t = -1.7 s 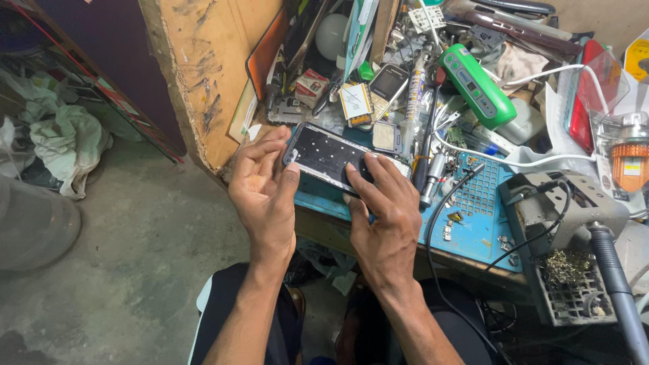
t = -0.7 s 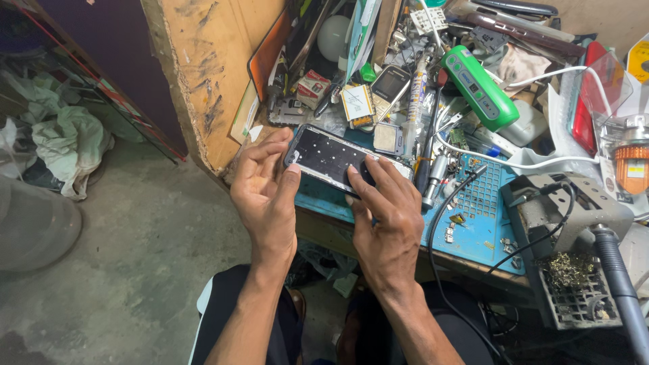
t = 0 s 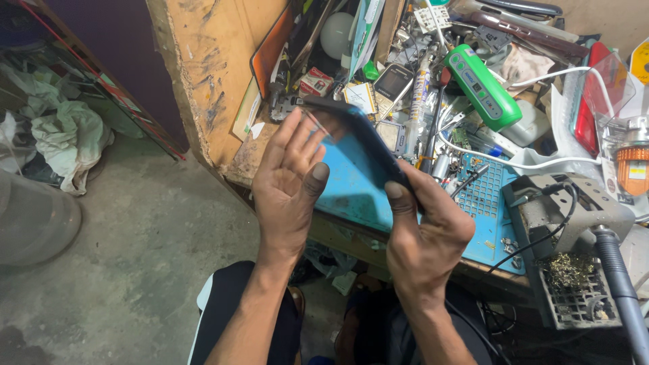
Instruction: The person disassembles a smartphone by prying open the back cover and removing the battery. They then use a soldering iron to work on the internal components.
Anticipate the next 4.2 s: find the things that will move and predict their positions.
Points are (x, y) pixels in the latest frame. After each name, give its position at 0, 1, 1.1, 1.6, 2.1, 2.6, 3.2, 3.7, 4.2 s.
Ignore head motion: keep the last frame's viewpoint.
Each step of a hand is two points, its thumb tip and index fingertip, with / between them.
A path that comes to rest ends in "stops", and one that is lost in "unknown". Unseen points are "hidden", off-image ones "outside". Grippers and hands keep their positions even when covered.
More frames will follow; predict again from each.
blue smartphone: (363, 144) (331, 182) (333, 184) (333, 183) (314, 174) (321, 177) (298, 183) stops
phone back cover: hidden (331, 182) (333, 184) (333, 183) (314, 174) (321, 177) (298, 183) stops
left hand: (325, 166)/(297, 110) (291, 154)/(353, 147) (293, 160)/(352, 145) (288, 159)/(349, 138) (269, 152)/(306, 120) (298, 162)/(280, 102) (256, 148)/(260, 106) (266, 151)/(266, 105) (265, 149)/(265, 105)
right hand: (388, 184)/(397, 162) (340, 204)/(368, 153) (333, 203)/(361, 151) (338, 209)/(362, 156) (310, 246)/(331, 170) (336, 241)/(341, 173) (352, 202)/(361, 182) (395, 156)/(399, 131) (371, 189)/(372, 166)

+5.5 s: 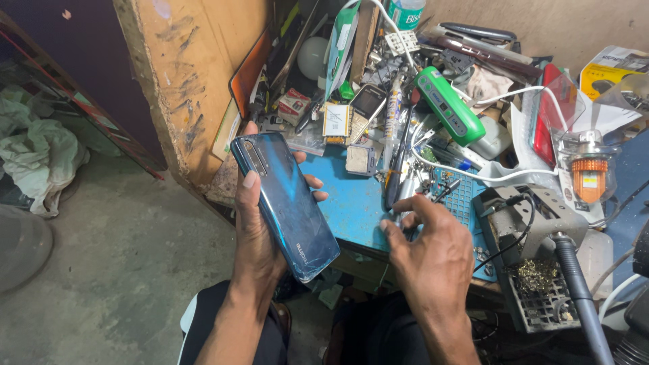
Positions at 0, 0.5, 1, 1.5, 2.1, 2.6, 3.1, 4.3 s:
blue smartphone: (286, 204) (285, 205) (291, 208) (298, 211) (317, 229) (312, 223) (327, 242) (351, 243)
phone back cover: (286, 204) (285, 205) (291, 208) (298, 211) (317, 229) (312, 223) (327, 242) (351, 243)
silver precision screwdriver: (410, 189) (416, 189) (407, 194) (394, 200) (367, 203) (383, 203) (377, 167) (395, 189)
left hand: (250, 172)/(251, 127) (250, 172)/(254, 126) (265, 178)/(307, 152) (275, 176)/(312, 156) (300, 196)/(351, 180) (292, 201)/(335, 163) (308, 221)/(356, 199) (358, 243)/(390, 221)
right hand: (389, 226)/(400, 212) (431, 202)/(426, 207) (417, 205)/(441, 204) (414, 203)/(427, 199) (367, 216)/(372, 195) (388, 194)/(381, 180) (381, 167)/(384, 147) (421, 157)/(415, 158)

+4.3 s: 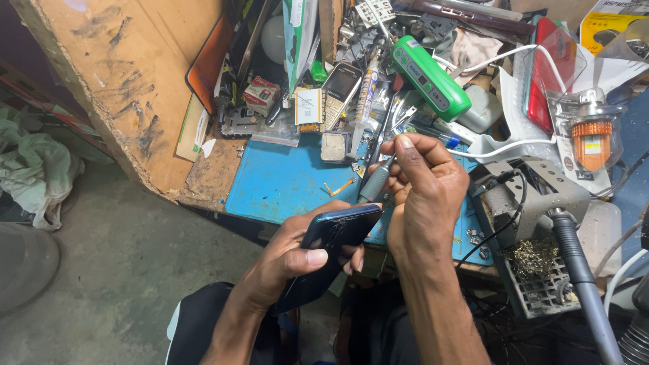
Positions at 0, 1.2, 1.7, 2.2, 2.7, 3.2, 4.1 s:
blue smartphone: (324, 248) (319, 241) (336, 237) (339, 239) (326, 247) (311, 247) (300, 171)
phone back cover: (324, 248) (319, 241) (336, 239) (339, 241) (326, 247) (311, 247) (300, 171)
silver precision screwdriver: (376, 180) (359, 182) (365, 183) (368, 187) (363, 186) (355, 171) (353, 228)
left hand: (324, 252)/(372, 217) (315, 254)/(352, 223) (331, 272)/(363, 215) (325, 275)/(371, 219) (325, 264)/(363, 222) (295, 228)/(349, 205) (238, 140)/(274, 94)
right hand: (404, 141)/(398, 142) (378, 146)/(383, 143) (388, 138)/(386, 145) (399, 138)/(388, 150) (416, 129)/(415, 133) (362, 173)/(349, 152) (304, 229)/(344, 170)

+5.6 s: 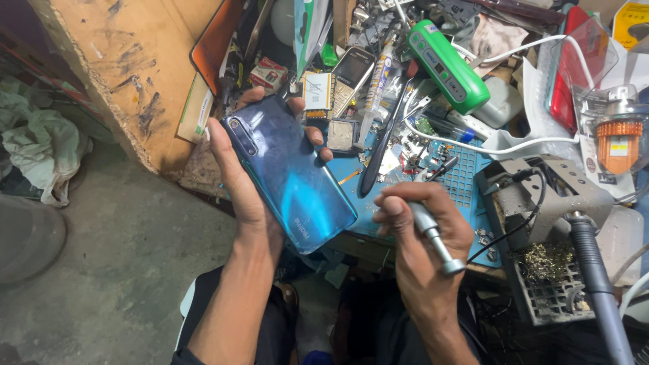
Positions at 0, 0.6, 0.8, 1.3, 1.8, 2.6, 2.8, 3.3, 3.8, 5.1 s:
blue smartphone: (290, 172) (315, 163) (312, 169) (325, 189) (331, 195) (327, 182) (319, 170) (303, 152) (289, 150) (303, 140)
phone back cover: (290, 172) (315, 163) (312, 169) (325, 189) (331, 195) (327, 182) (319, 170) (303, 152) (289, 150) (303, 140)
silver precision screwdriver: (426, 225) (391, 235) (434, 221) (435, 208) (452, 162) (421, 170) (416, 173) (413, 175) (414, 178) (433, 171)
left hand: (206, 122)/(261, 94) (298, 121)/(282, 80) (294, 129)/(277, 87) (321, 146)/(315, 98) (333, 154)/(329, 106) (320, 138)/(312, 97) (306, 125)/(297, 91) (277, 109)/(261, 81) (250, 111)/(232, 94) (269, 126)/(249, 120)
right hand: (387, 197)/(388, 191) (352, 210)/(363, 188) (401, 199)/(394, 176) (403, 184)/(406, 180) (426, 152)/(402, 141) (387, 162)/(372, 161) (383, 166)/(368, 168) (384, 169)/(365, 176) (388, 171)/(367, 178) (416, 154)/(399, 154)

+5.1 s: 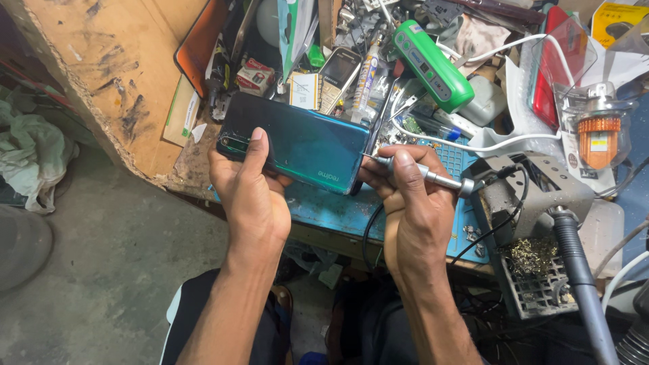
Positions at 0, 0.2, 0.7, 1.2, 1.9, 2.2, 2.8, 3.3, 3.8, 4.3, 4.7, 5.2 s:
blue smartphone: (294, 143) (291, 140) (280, 135) (280, 134) (340, 166) (326, 149) (328, 149) (329, 147) (326, 143) (312, 133) (311, 126) (307, 128)
phone back cover: (294, 143) (291, 140) (280, 135) (280, 134) (340, 166) (326, 149) (328, 149) (329, 147) (326, 143) (312, 133) (311, 126) (307, 128)
silver precision screwdriver: (421, 172) (413, 179) (422, 188) (381, 160) (435, 157) (465, 154) (461, 138) (447, 138) (415, 146) (384, 159) (374, 162) (391, 166)
left hand: (260, 130)/(240, 124) (257, 130)/(236, 123) (247, 132)/(216, 120) (246, 132)/(213, 116) (318, 170)/(326, 139) (294, 149)/(301, 123) (296, 147)/(304, 122) (297, 146)/(304, 123) (294, 142)/(303, 119) (282, 135)/(288, 113) (278, 131)/(286, 114) (283, 134)/(288, 122)
right hand: (404, 156)/(388, 156) (392, 163)/(378, 165) (415, 167)/(389, 160) (339, 149)/(352, 130) (396, 142)/(404, 119) (454, 131)/(441, 119) (459, 128)/(443, 112) (440, 131)/(427, 114) (404, 141)/(392, 128) (372, 150)/(358, 144) (336, 165)/(346, 152) (351, 165)/(362, 154)

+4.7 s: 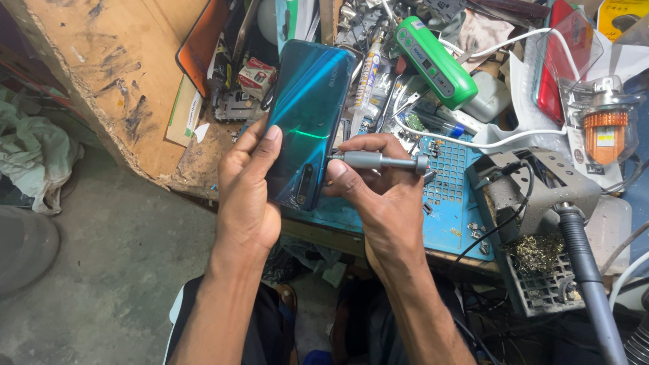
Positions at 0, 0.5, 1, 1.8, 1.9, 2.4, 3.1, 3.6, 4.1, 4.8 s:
blue smartphone: (309, 125) (306, 127) (299, 127) (295, 124) (297, 127) (293, 128) (277, 128) (238, 121) (197, 103) (243, 120)
phone back cover: (309, 125) (306, 127) (299, 127) (295, 122) (297, 122) (293, 122) (354, 83) (333, 118) (321, 143) (326, 166)
silver precision screwdriver: (373, 160) (391, 164) (413, 159) (382, 167) (388, 166) (391, 169) (459, 161) (381, 193) (374, 205) (337, 205)
left hand: (277, 130)/(285, 113) (281, 133)/(287, 121) (272, 131)/(291, 112) (277, 134)/(276, 90) (277, 134)/(273, 92) (233, 134)/(283, 99) (242, 126)/(261, 93) (224, 131)/(214, 92) (181, 120)/(170, 72) (228, 130)/(218, 84)
right hand: (334, 164)/(345, 150) (350, 163)/(362, 153) (389, 160)/(381, 147) (348, 170)/(341, 159) (344, 168)/(342, 160) (334, 172)/(337, 158) (393, 150)/(404, 137) (354, 162)/(364, 163) (344, 178)/(351, 175) (335, 207)/(326, 196)

